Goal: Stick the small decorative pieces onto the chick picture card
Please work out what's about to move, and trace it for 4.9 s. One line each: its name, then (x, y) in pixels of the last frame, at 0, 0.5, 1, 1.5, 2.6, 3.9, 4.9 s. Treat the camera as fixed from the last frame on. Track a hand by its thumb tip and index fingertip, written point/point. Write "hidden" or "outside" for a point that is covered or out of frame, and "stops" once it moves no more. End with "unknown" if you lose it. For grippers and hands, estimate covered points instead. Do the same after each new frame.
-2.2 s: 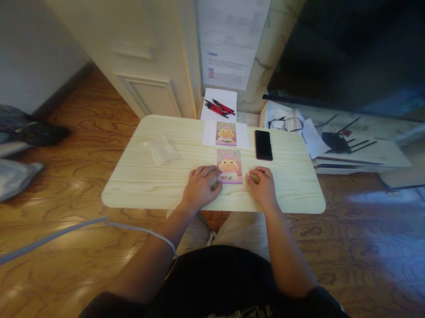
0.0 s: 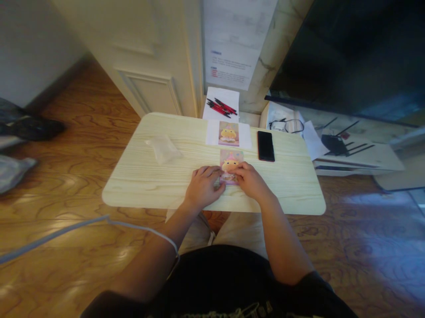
small pink decorative piece: hidden hidden hidden (250, 180) (243, 182) (236, 174) (236, 175)
left hand: (223, 183)/(226, 174) (224, 183)/(226, 174) (224, 183)/(225, 174) (224, 183)/(225, 174) (224, 184)/(226, 174) (227, 190)/(231, 179) (226, 189)/(227, 177)
right hand: (238, 176)/(228, 173) (239, 175)/(235, 175) (240, 179)/(232, 176) (253, 178)/(248, 177) (246, 184)/(243, 183) (241, 176)/(235, 175) (241, 177)/(234, 173)

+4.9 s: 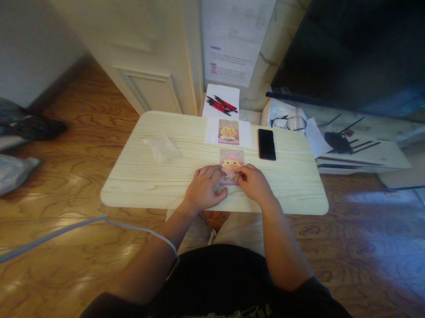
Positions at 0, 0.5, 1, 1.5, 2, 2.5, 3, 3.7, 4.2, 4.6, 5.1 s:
left hand: (225, 189)/(227, 177) (225, 194)/(234, 183) (224, 194)/(233, 184) (224, 193)/(231, 182) (225, 192)/(231, 181) (226, 193)/(232, 181) (226, 192)/(233, 181) (226, 194)/(230, 186) (231, 197)/(236, 186) (233, 200)/(237, 193) (233, 201)/(234, 197)
right hand: (241, 176)/(234, 173) (240, 176)/(233, 172) (238, 177)/(229, 174) (248, 177)/(240, 174) (252, 181)/(247, 176) (255, 183)/(252, 176) (256, 187)/(251, 176) (255, 186)/(251, 177) (256, 186)/(253, 177) (267, 184)/(263, 178) (252, 183)/(250, 178)

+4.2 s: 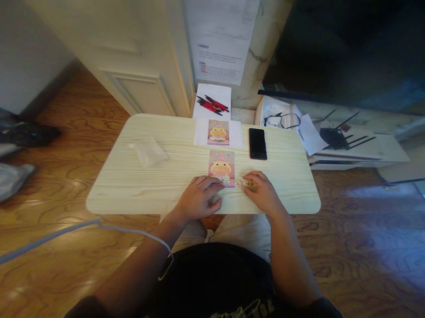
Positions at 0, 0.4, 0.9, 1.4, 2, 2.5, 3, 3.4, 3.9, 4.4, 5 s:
small pink and white decorative piece: (238, 184) (238, 184) (240, 184) (239, 184) (241, 183) (226, 175) stops
left hand: (219, 200)/(225, 189) (222, 203)/(227, 195) (222, 204)/(224, 200) (221, 204)/(224, 200) (220, 196)/(226, 188) stops
right hand: (246, 187)/(243, 178) (258, 186)/(254, 179) (242, 184)/(240, 180) (245, 185)/(242, 183) (243, 183)/(240, 181) (230, 178)/(224, 175) (231, 178)/(225, 176) (230, 179)/(227, 178) (231, 180)/(226, 180) (234, 177)/(227, 173) (230, 176)/(226, 176)

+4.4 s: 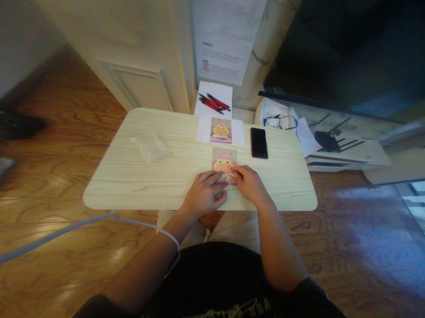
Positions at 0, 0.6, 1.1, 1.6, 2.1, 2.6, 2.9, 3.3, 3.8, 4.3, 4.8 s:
left hand: (224, 192)/(228, 186) (224, 192)/(229, 186) (224, 192)/(229, 186) (224, 192)/(229, 186) (224, 193)/(229, 186) (224, 193)/(231, 186) (224, 193)/(230, 186) (224, 193)/(230, 185) (224, 193)/(230, 185) (219, 185)/(217, 170) (219, 184)/(219, 169)
right hand: (237, 174)/(230, 170) (232, 174)/(229, 173) (234, 175)/(231, 175) (232, 177)/(230, 175) (233, 174)/(232, 175) (235, 174)/(235, 174) (234, 173)/(236, 173) (232, 173)/(236, 174) (236, 171)/(239, 172) (251, 176)/(249, 175) (259, 180)/(252, 176)

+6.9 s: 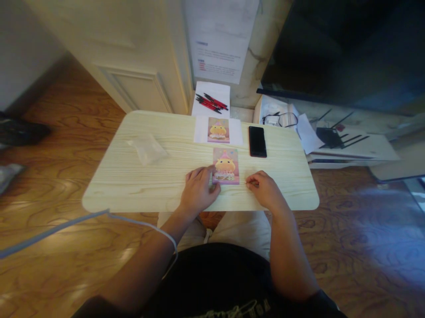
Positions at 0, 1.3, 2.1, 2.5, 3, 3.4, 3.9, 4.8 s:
small pink and orange decorative piece: (247, 183) (243, 182) (233, 175) (231, 176) (236, 172) (233, 178) stops
left hand: (216, 183)/(217, 170) (218, 184)/(220, 173) (218, 183)/(221, 175) (219, 184)/(221, 174) (218, 184)/(221, 175) (223, 193)/(231, 185) (223, 196)/(233, 187) (224, 196)/(232, 185)
right hand: (249, 184)/(247, 183) (248, 182)/(242, 181) (235, 177)/(231, 175) (234, 180)/(228, 176) (237, 177)/(234, 173) (236, 181)/(233, 180) (235, 183)/(231, 180) (231, 183)/(228, 179)

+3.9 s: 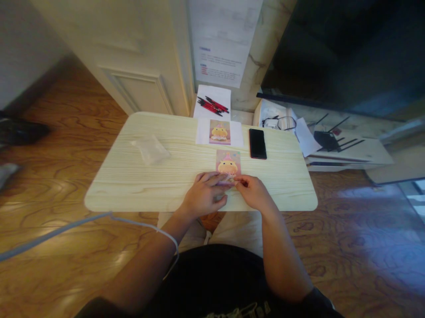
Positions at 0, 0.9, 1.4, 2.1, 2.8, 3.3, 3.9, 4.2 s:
right hand: (236, 184)/(232, 181) (232, 183)/(229, 180) (230, 186)/(228, 183) (229, 186)/(228, 184) (227, 180)/(227, 177) (248, 178)/(248, 179) (228, 179)/(229, 181) (227, 178)/(228, 181)

